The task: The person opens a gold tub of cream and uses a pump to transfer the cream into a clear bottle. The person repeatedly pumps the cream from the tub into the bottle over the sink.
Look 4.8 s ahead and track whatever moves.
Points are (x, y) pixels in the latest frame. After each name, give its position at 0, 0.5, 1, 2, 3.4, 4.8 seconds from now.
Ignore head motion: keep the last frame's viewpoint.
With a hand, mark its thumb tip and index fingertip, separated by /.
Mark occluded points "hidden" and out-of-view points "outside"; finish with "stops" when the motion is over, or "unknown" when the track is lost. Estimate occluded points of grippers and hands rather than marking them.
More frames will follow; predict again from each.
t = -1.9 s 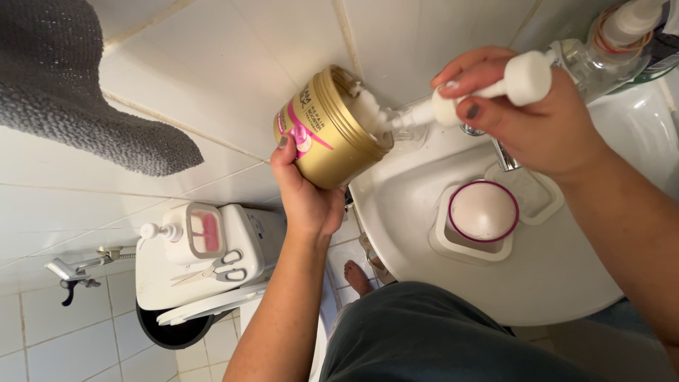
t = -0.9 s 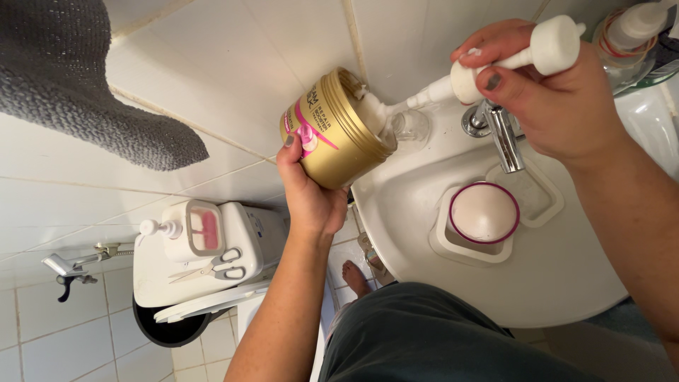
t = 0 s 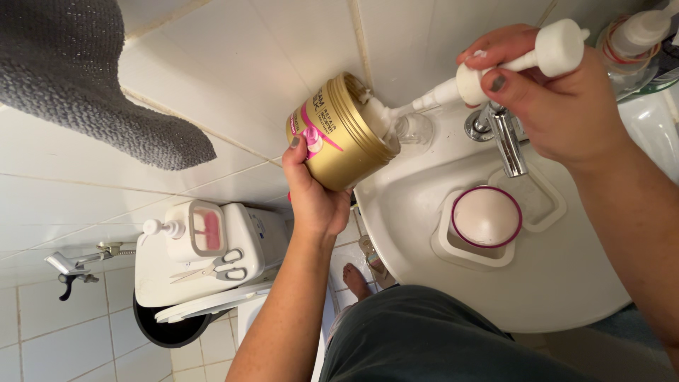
white pump dispenser head: (473, 84) (468, 82) (476, 76) (487, 74) (469, 99) (449, 113)
left hand: (294, 137)/(329, 119) (292, 138)/(327, 120) (290, 138)/(324, 120) (286, 137)/(323, 117) (289, 135)/(327, 115) (269, 129)/(321, 107)
right hand: (491, 81)/(484, 67) (486, 79)/(479, 67) (493, 74)/(485, 60) (505, 72)/(502, 59) (479, 101)/(473, 91) (457, 116)/(447, 106)

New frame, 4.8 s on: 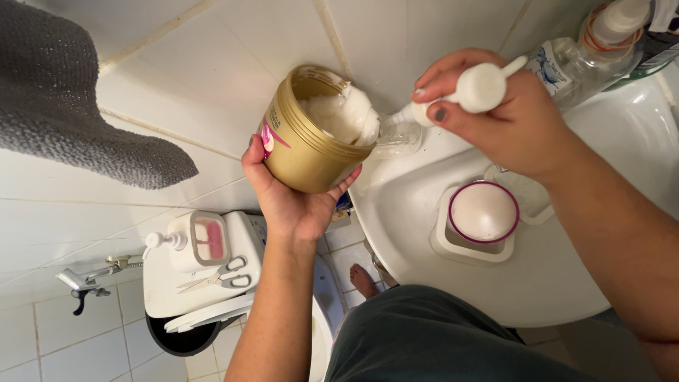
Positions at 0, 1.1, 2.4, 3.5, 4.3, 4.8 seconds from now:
gold cream tub: (316, 129) (324, 134) (317, 133) (329, 135) (322, 132) (321, 136)
white pump dispenser head: (429, 108) (458, 58) (434, 95) (453, 53) (451, 51) (431, 90)
left hand: (252, 137)/(305, 110) (271, 142)/(307, 119) (264, 148)/(297, 119) (273, 147)/(309, 120) (284, 153)/(295, 121) (283, 163)/(281, 124)
right hand: (436, 111)/(426, 101) (478, 40)/(466, 36) (443, 103)/(429, 89) (476, 29)/(461, 29) (469, 25)/(451, 24) (452, 80)/(438, 73)

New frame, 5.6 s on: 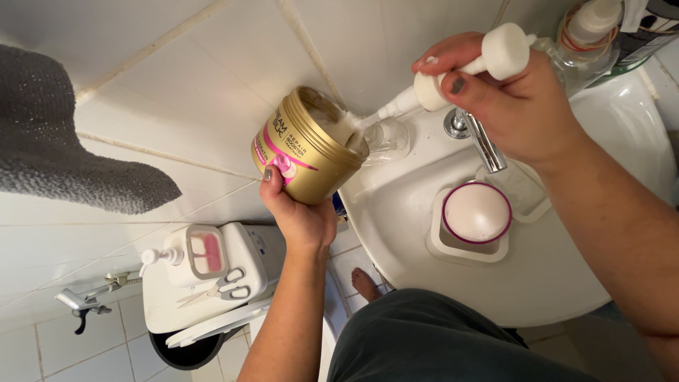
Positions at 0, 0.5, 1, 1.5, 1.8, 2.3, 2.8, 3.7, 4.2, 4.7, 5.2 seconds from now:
white pump dispenser head: (432, 90) (435, 87) (431, 93) (436, 86) (423, 98) (404, 76) (411, 96) (436, 91) (425, 96) (402, 102) (417, 91)
right hand: (448, 86)/(439, 80) (451, 81)/(442, 78) (445, 90)/(435, 84) (448, 81)/(435, 70) (436, 90)/(427, 86) (416, 57)/(400, 54) (436, 85)/(415, 74) (455, 88)/(445, 88) (440, 91)/(428, 83) (408, 105)/(394, 96) (428, 90)/(417, 79)

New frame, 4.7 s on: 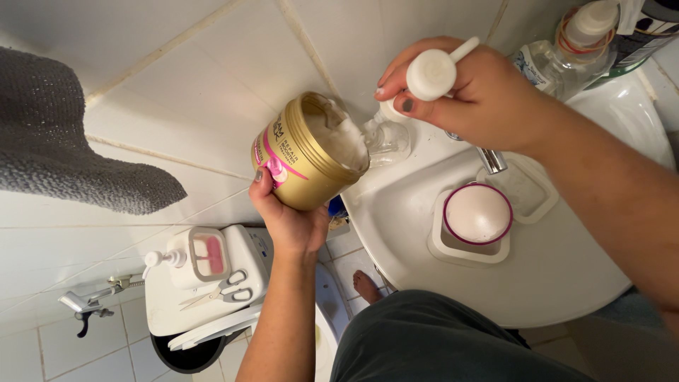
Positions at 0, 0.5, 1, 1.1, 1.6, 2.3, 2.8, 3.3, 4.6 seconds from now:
white pump dispenser head: (398, 104) (411, 93) (414, 74) (422, 62) (398, 143) (422, 111) (429, 95) (443, 80) (436, 92)
left hand: (258, 168)/(290, 138) (258, 171)/(290, 139) (261, 165)/(295, 133) (261, 166)/(292, 135) (264, 167)/(297, 137) (277, 168)/(302, 142) (272, 170)/(298, 145) (267, 171)/(292, 143) (265, 175)/(291, 145)
right hand: (403, 107)/(390, 98) (423, 91)/(411, 80) (430, 48)/(413, 44) (442, 35)/(424, 39) (410, 148)/(397, 144) (440, 113)/(426, 105) (449, 89)/(436, 86) (466, 61)/(450, 59) (453, 90)/(442, 80)

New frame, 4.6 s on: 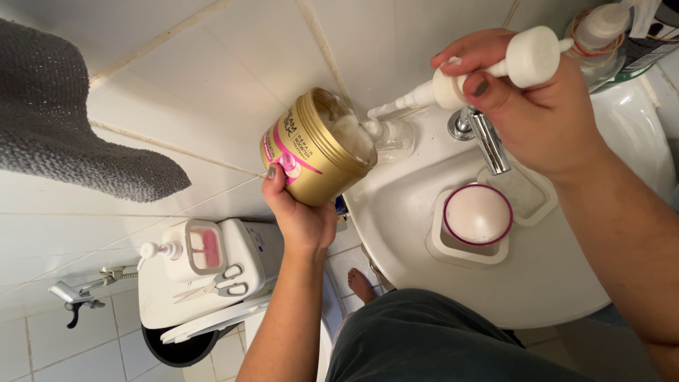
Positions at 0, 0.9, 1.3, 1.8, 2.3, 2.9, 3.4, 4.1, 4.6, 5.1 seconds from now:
gold cream tub: (317, 146) (308, 147) (308, 148) (308, 152) (306, 155) (312, 156) (322, 154) (326, 149) (320, 151) (319, 149)
white pump dispenser head: (452, 87) (474, 57) (468, 73) (481, 61) (470, 75) (464, 60) (437, 91) (444, 111) (444, 95) (403, 97)
left hand: (269, 166)/(297, 137) (255, 167)/(292, 136) (254, 170)/(291, 137) (257, 176)/(291, 143) (254, 177)/(289, 145) (261, 174)/(294, 144) (270, 172)/(299, 141) (277, 165)/(306, 138) stops
right hand: (470, 85)/(459, 75) (513, 39)/(496, 31) (494, 54)/(483, 52) (507, 52)/(496, 45) (497, 61)/(480, 56) (500, 42)/(489, 41) (466, 86)/(450, 80) (464, 118)/(452, 111) (463, 89)/(452, 88) (411, 88)/(396, 84)

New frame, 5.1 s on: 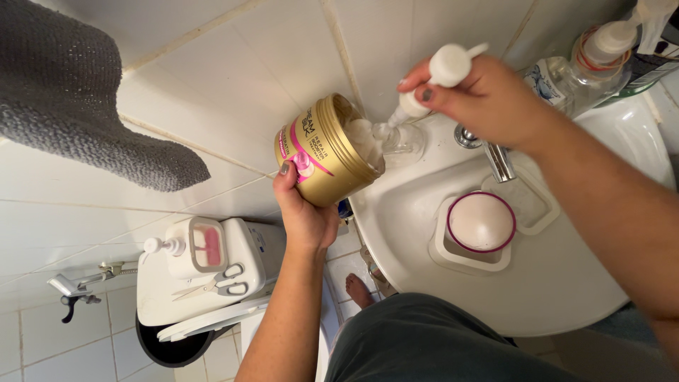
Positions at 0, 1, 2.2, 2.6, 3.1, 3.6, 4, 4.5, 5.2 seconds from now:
white pump dispenser head: (415, 102) (439, 119) (466, 98) (436, 107) (439, 92) (456, 45) (462, 41) (455, 80) (459, 117)
left hand: (284, 164)/(310, 140) (290, 159)/(316, 135) (293, 159)/(314, 132) (289, 160)/(311, 134) (281, 160)/(308, 132) (288, 162)/(318, 134) (290, 163)/(313, 129) (293, 164)/(295, 123) (298, 165)/(304, 128)
right hand: (423, 94)/(408, 90) (453, 118)/(438, 111) (483, 96)/(472, 93) (444, 105)/(430, 98) (448, 91)/(431, 84) (483, 27)/(464, 24) (488, 21)/(470, 21) (484, 70)/(469, 61) (477, 118)/(463, 110)

